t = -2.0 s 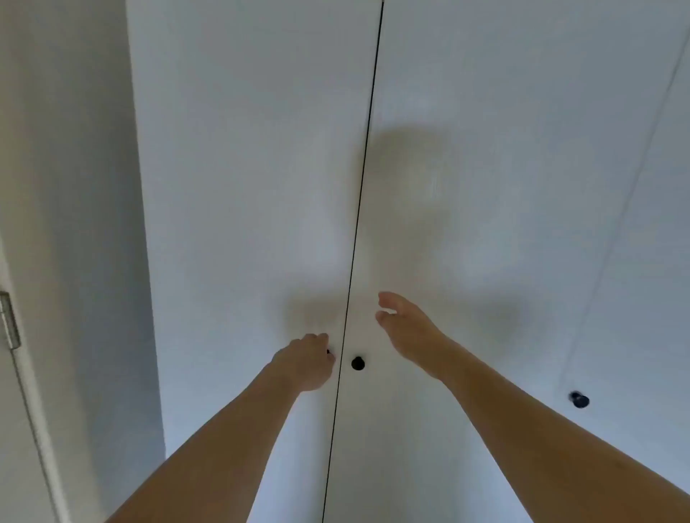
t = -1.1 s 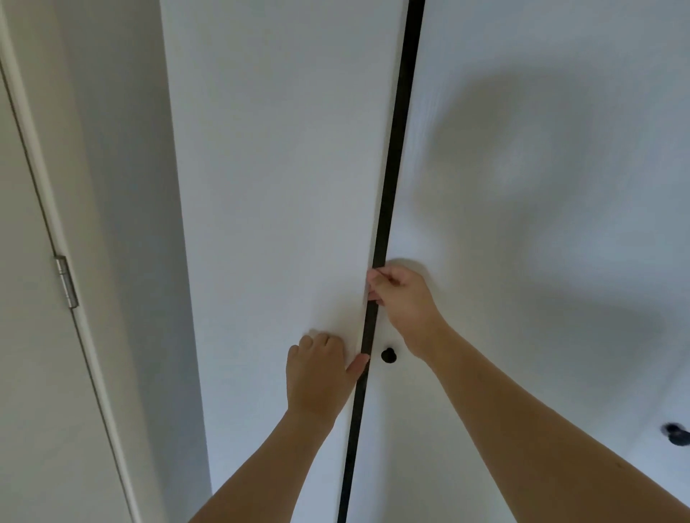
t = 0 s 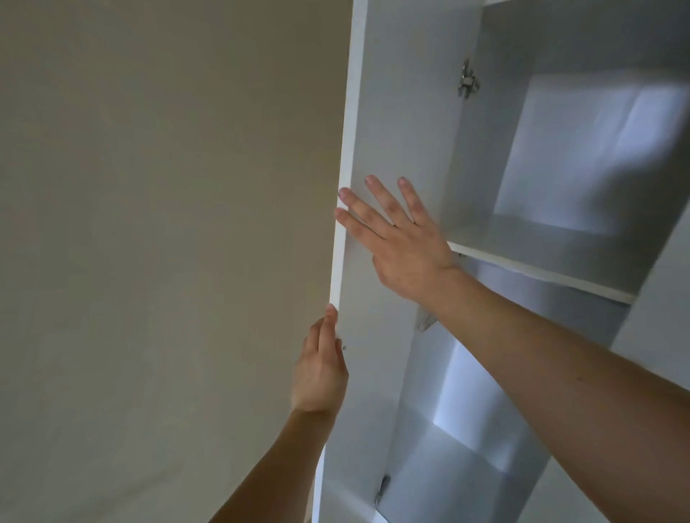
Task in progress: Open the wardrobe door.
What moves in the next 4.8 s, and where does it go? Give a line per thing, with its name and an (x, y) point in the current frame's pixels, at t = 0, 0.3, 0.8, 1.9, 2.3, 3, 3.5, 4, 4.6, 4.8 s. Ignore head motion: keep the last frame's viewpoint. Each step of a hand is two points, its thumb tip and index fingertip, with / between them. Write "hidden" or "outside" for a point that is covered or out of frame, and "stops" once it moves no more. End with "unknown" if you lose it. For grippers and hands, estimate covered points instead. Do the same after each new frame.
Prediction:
white wardrobe door: (383, 302) (374, 302) (370, 266) stops
white wardrobe door: (660, 324) (660, 324) (660, 324) (660, 324) outside outside hidden hidden outside outside
left hand: (332, 345)/(328, 305) (298, 318)/(299, 295) (414, 298)/(398, 267) (619, 320)/(628, 317) (621, 337)/(623, 349) outside unknown
right hand: (386, 236)/(344, 203) (335, 235)/(307, 193) (486, 226)/(496, 170) (654, 244)/outside (665, 255)/outside outside unknown

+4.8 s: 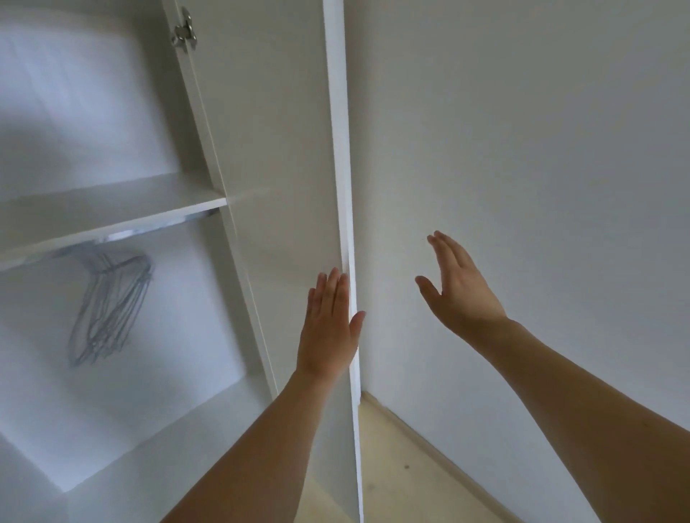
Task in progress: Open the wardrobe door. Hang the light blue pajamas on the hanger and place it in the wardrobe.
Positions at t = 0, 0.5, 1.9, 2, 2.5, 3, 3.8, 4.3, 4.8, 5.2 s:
left hand: (361, 310)/(342, 283) (499, 453)/(477, 393) unknown
right hand: (420, 275)/(431, 237) (629, 487)/(641, 415) unknown

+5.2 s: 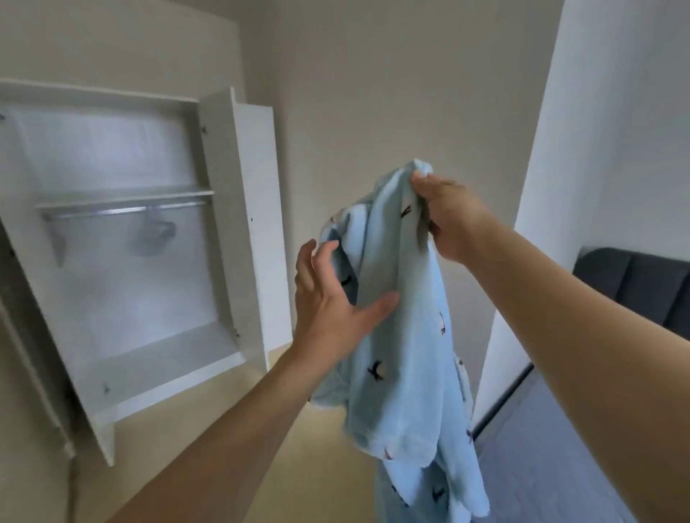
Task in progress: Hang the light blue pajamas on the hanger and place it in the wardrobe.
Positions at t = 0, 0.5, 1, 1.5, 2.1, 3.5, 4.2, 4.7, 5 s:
light blue patterned pajama top: (404, 345) (275, 326) (238, 332) (236, 293) (213, 268) (173, 245) (146, 255) (161, 256) (168, 256)
left hand: (401, 295)/(341, 240) (197, 241)/(207, 242) (211, 295)/(211, 274) (209, 223)/(218, 223) (181, 243)/(181, 252) (172, 208)/(172, 210) (120, 227)/(121, 231) (135, 231)/(138, 234) (142, 232)/(144, 232)
right hand: (412, 175)/(398, 183) (279, 195)/(275, 194) (216, 206)/(204, 227) (226, 243)/(242, 220) (223, 195)/(222, 198) (172, 218)/(175, 211) (147, 229)/(146, 227) (155, 227)/(155, 225) (159, 227)/(159, 226)

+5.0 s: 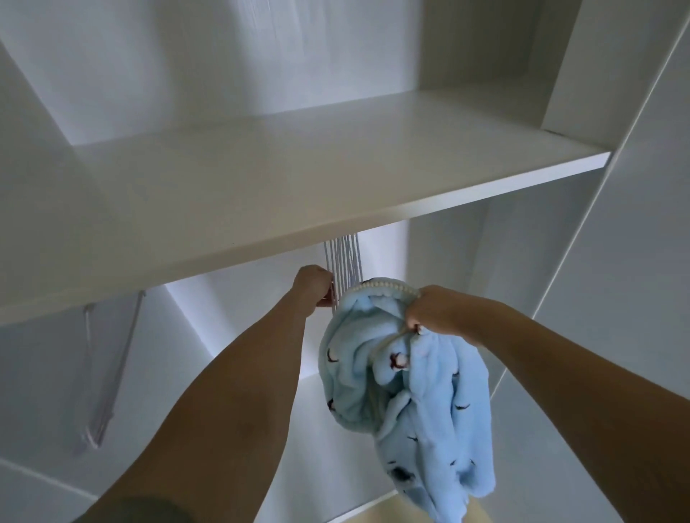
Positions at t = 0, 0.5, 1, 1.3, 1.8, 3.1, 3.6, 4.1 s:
light blue patterned pajama top: (410, 388) (409, 406) (422, 456) (459, 462) (483, 483) outside (570, 505) (522, 517)
white wire hanger: (329, 275) (294, 271) (256, 333) (290, 482) outside (447, 280) (578, 151) (560, 270)
left hand: (328, 280)/(333, 283) (288, 277)/(301, 276) (229, 398)/(244, 398) outside outside (316, 485)/(293, 439) (440, 426)/(435, 422) (278, 245)/(337, 293)
right hand: (410, 325)/(413, 327) (422, 327)/(419, 333) (427, 341)/(426, 337) (464, 333)/(458, 312) (487, 324)/(477, 310) (496, 304)/(471, 303) (668, 168)/(600, 188) (608, 302)/(571, 284)

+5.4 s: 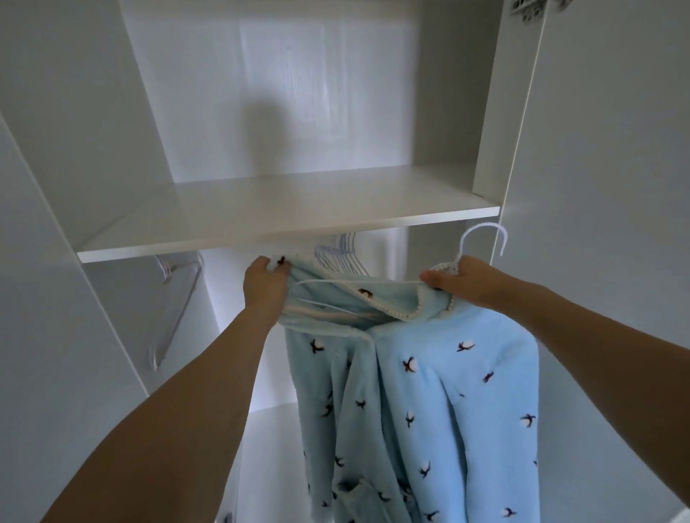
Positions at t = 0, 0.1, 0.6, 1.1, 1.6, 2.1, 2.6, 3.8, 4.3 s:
light blue patterned pajama top: (404, 394) (402, 388) (389, 391) (385, 379) (363, 381) (337, 390) (313, 438) (357, 446) (456, 430)
white wire hanger: (447, 286) (450, 275) (406, 319) (398, 272) (372, 275) (337, 276) (280, 319) (368, 323) (422, 297)
left hand: (284, 264)/(280, 275) (278, 278)/(274, 288) (320, 238)/(317, 247) (325, 285)/(330, 273) (316, 279)/(316, 278) (292, 289)/(299, 281) (274, 340)/(277, 344) (361, 351)/(375, 348) (435, 326)/(444, 329)
right hand: (419, 276)/(443, 291) (431, 253)/(433, 268) (400, 307)/(423, 317) (384, 247)/(393, 271) (393, 250)/(405, 270) (369, 276)/(370, 291) (328, 328)/(331, 333) (382, 348)/(376, 331) (470, 375)/(465, 376)

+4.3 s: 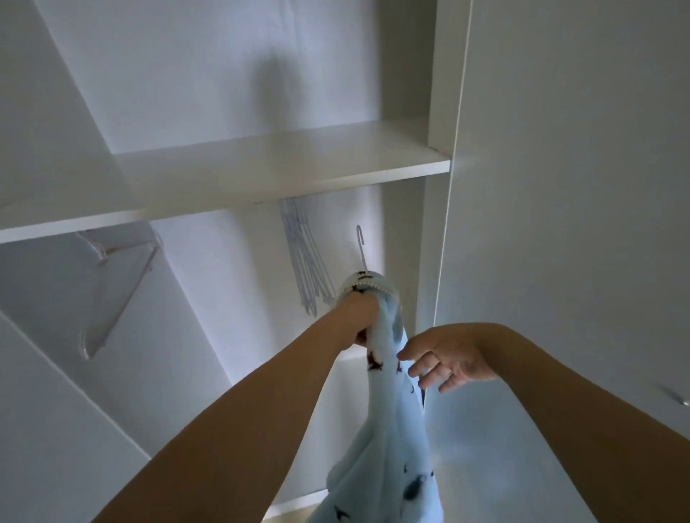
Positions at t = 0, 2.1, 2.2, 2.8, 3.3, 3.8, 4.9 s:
light blue patterned pajama top: (388, 421) (405, 297) (404, 298) (392, 289) (392, 289) (392, 289) hidden
white wire hanger: (365, 272) hidden (395, 204) (391, 204) (391, 204) (391, 204) hidden
right hand: (402, 361)/(404, 361) (417, 263)/(421, 256) (416, 263)/(420, 257) (426, 277)/(434, 260) (480, 374)/(494, 351) outside unknown

